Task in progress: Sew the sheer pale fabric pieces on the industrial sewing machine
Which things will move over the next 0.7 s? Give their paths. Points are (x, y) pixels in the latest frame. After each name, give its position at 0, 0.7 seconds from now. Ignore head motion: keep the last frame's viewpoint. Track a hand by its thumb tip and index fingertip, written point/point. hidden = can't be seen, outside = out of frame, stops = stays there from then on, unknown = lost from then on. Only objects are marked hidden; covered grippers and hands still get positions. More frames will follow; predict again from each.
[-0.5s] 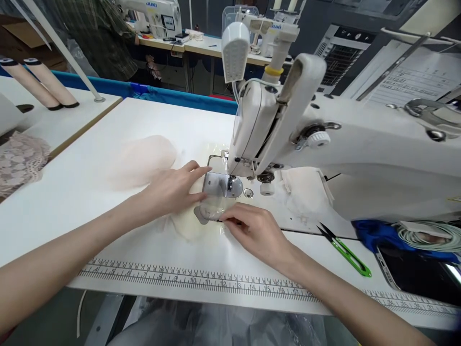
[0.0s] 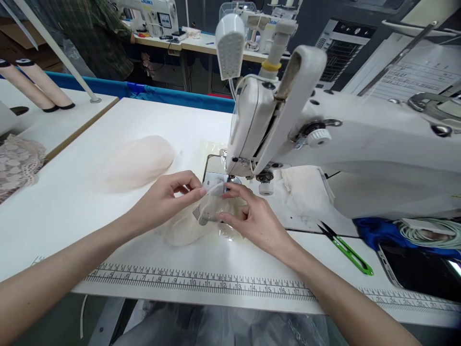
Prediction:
sheer pale pink fabric piece: (198, 216) (206, 230)
left hand: (207, 188)/(197, 200) (197, 194)/(197, 199)
right hand: (222, 214)/(223, 186) (222, 215)/(226, 220)

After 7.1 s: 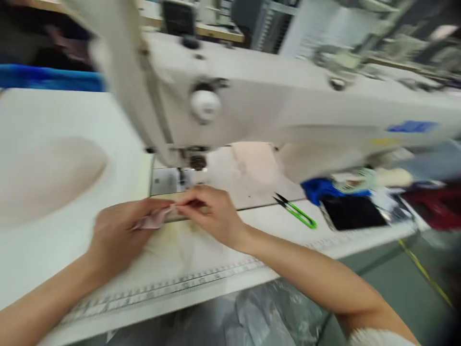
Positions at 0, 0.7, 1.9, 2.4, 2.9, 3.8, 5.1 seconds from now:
sheer pale pink fabric piece: (164, 229) (151, 232) (145, 246) (154, 255) (167, 210) (174, 205) (175, 198)
left hand: (167, 219)/(173, 208) (150, 210)/(165, 206) (155, 218)/(164, 205) (166, 236)/(167, 245) (161, 208)/(169, 190) (170, 208)/(182, 191) (172, 205)/(180, 189)
right hand: (169, 209)/(170, 210) (172, 211)/(164, 212) (176, 220)/(165, 224) (178, 231)/(172, 242) (185, 192)/(182, 197) (198, 197)/(184, 185) (198, 195)/(184, 183)

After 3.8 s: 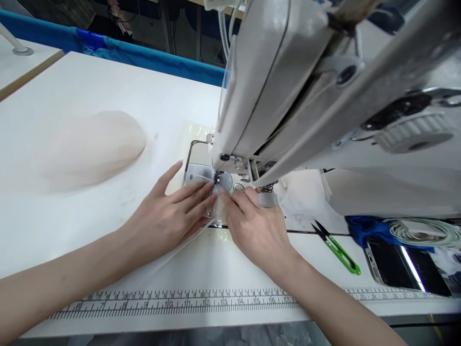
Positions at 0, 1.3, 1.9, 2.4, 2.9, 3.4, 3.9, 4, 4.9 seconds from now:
sheer pale pink fabric piece: (212, 210) (212, 201) (208, 208) (209, 198) (214, 204) (213, 197) (212, 191) stops
left hand: (210, 214)/(226, 199) (212, 210)/(220, 193) (195, 233)/(200, 223) (215, 203)/(214, 203) (203, 216)/(219, 209) (202, 213)/(220, 204) (197, 208)/(218, 203) (197, 210)/(218, 203) (199, 198)/(217, 191)
right hand: (236, 206)/(223, 189) (236, 203)/(223, 186) (236, 206)/(225, 214) (227, 194)/(223, 193) (231, 209)/(224, 215) (233, 205)/(224, 212) (220, 207)/(218, 200) (220, 208)/(217, 200) (221, 203)/(218, 189)

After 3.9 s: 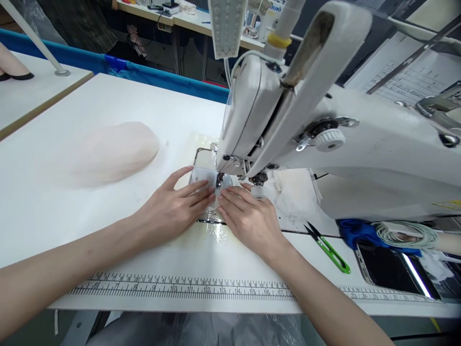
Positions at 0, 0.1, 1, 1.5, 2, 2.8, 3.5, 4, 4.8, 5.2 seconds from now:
left hand: (201, 205)/(220, 201) (202, 205)/(220, 201) (204, 196)/(219, 190) (205, 195)/(219, 187) (211, 206)/(205, 191) (203, 193)/(220, 191) (204, 207)/(222, 192) (211, 208)/(224, 196) (206, 206)/(217, 189) (207, 209)/(218, 193)
right hand: (222, 204)/(220, 199) (221, 205)/(219, 198) (222, 200)/(220, 189) (223, 200)/(220, 189) (240, 200)/(226, 199) (233, 204)/(224, 200) (227, 194)/(225, 186) (228, 194)/(226, 188) (228, 203)/(221, 195) (229, 200)/(224, 206)

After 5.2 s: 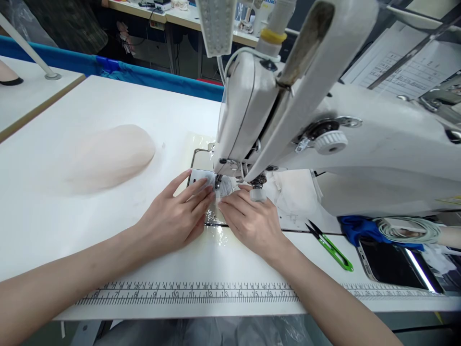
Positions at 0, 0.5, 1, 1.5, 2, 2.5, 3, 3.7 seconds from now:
sheer pale pink fabric piece: (218, 190) (217, 190) (216, 188) (216, 186) (215, 187) (215, 185) (203, 231) (223, 262)
left hand: (206, 212)/(217, 195) (207, 207)/(217, 191) (207, 204)/(216, 189) (208, 201)/(217, 186) (208, 195)/(217, 182) (206, 194)/(216, 182) (201, 200)/(194, 206) outside
right hand: (229, 203)/(224, 208) (229, 199)/(222, 202) (224, 204)/(220, 200) (223, 206)/(219, 199) (223, 202)/(218, 193) (230, 195)/(224, 187) (227, 246)/(217, 213) (238, 209)/(215, 226)

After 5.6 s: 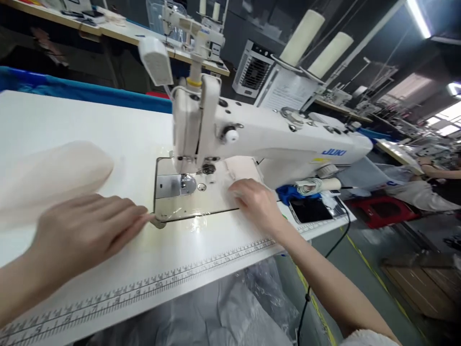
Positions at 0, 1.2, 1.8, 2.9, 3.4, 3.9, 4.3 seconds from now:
sheer pale pink fabric piece: hidden (199, 244) (175, 221) (173, 222) (174, 222) (175, 222) (175, 227)
right hand: (239, 197)/(226, 194) (198, 203)/(207, 224) (182, 215)/(186, 215) (187, 205)/(183, 203) (185, 207)/(184, 205) (187, 204)/(181, 207) (191, 218)/(188, 226)

